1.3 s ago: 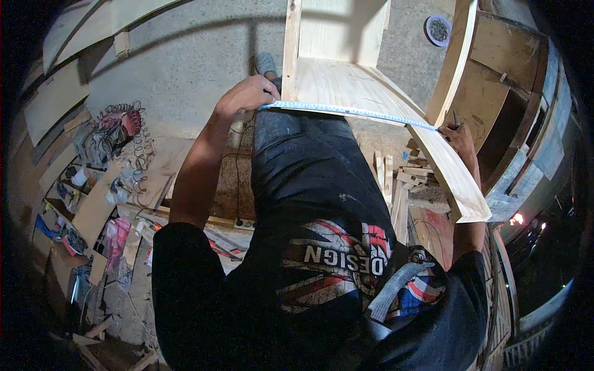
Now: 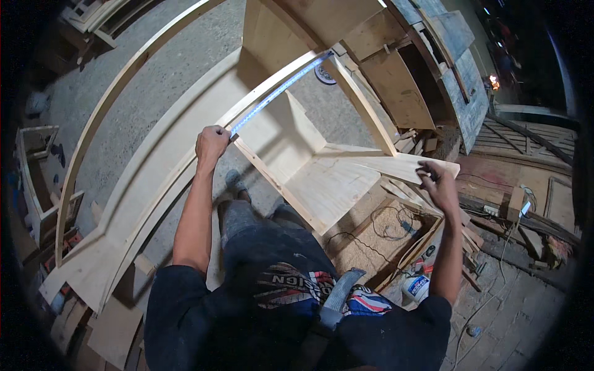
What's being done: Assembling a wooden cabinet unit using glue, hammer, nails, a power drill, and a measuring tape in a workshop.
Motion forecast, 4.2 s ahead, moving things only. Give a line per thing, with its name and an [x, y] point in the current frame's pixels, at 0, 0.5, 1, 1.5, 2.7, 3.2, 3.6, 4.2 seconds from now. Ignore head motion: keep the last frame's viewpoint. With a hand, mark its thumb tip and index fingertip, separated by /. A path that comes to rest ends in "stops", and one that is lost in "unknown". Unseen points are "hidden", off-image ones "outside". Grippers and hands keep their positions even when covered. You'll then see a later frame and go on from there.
blue-bladed measuring tape: [275, 94] [267, 90] [269, 90] [269, 93] [264, 99] [271, 93] [266, 98] [266, 98]
black marking pen: [428, 170] [400, 183] [382, 169] [370, 156] [329, 135] [254, 102] [232, 108] [233, 111]
left hand: [228, 133]/[225, 135] [221, 132]/[219, 134] [221, 132]/[219, 133] [224, 131]/[223, 132] [215, 139]/[210, 142] stops
right hand: [422, 176]/[421, 165] [387, 184]/[386, 179] [370, 172]/[369, 167] [357, 160]/[356, 156] [319, 142]/[319, 137] [236, 104]/[240, 116] [222, 121]/[224, 125] [222, 127]/[224, 128]

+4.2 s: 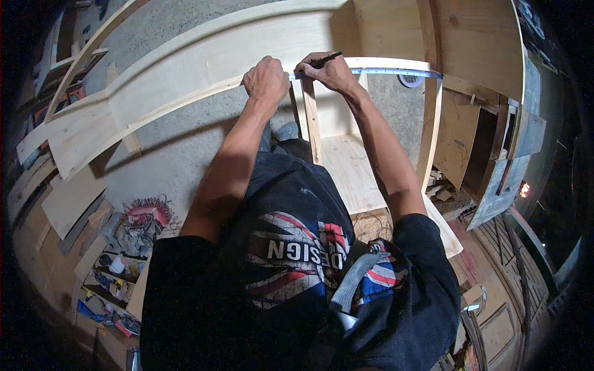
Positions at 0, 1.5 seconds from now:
blue-bladed measuring tape: [362, 70] [351, 149]
black marking pen: [323, 60] [359, 190]
left hand: [285, 74]/[274, 72] [342, 149]/[330, 130]
right hand: [302, 68]/[302, 69] [367, 180]/[371, 171]

